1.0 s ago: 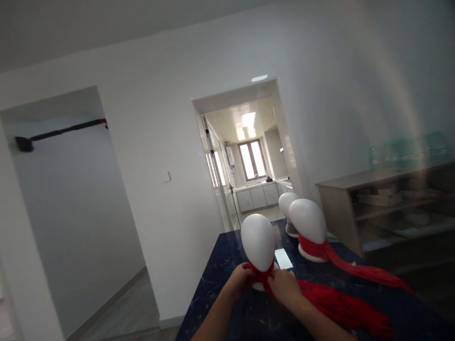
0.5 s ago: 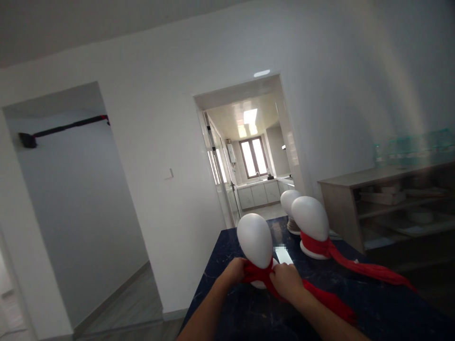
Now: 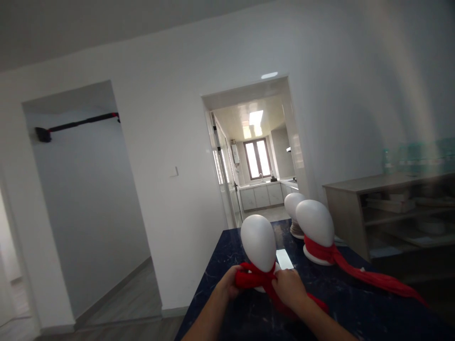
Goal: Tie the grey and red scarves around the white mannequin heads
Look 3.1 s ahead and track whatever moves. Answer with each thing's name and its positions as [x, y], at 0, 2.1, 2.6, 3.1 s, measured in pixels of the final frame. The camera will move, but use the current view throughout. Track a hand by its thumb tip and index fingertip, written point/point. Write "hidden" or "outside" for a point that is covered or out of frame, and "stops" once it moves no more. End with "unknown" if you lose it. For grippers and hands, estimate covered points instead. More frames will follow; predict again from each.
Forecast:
red scarf: [267, 282] [249, 303] [289, 307] [271, 289]
left hand: [250, 270]/[252, 272] [247, 319]/[253, 325] [266, 288]/[261, 280] [269, 270]/[252, 254]
right hand: [276, 277]/[275, 285] [271, 281]/[271, 295] [265, 285]/[264, 281] [278, 305]/[269, 297]

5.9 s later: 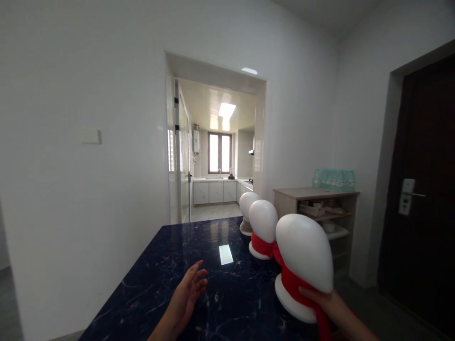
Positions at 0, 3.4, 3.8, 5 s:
white mannequin head: [304, 260] [300, 249] [300, 249] [259, 217]
red scarf: [304, 296] [289, 284] hidden [254, 281]
left hand: [199, 266]/[203, 262] [228, 296]/[231, 285] [206, 268]/[205, 265] [241, 253]/[239, 220]
right hand: [304, 288]/[302, 273] [188, 309]/[188, 292] [261, 239]/[260, 227] unknown

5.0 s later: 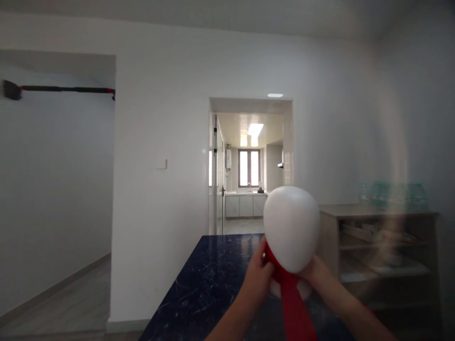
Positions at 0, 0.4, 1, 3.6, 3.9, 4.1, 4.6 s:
white mannequin head: [291, 234] [244, 222] [245, 253] [224, 243] [204, 237] [195, 235] [203, 231]
red scarf: [291, 299] [233, 289] [244, 298] [243, 292] [235, 305] [240, 310] [234, 301]
left hand: [276, 269]/[272, 235] [241, 251]/[241, 251] [248, 280]/[246, 282] [230, 267]/[217, 254] unknown

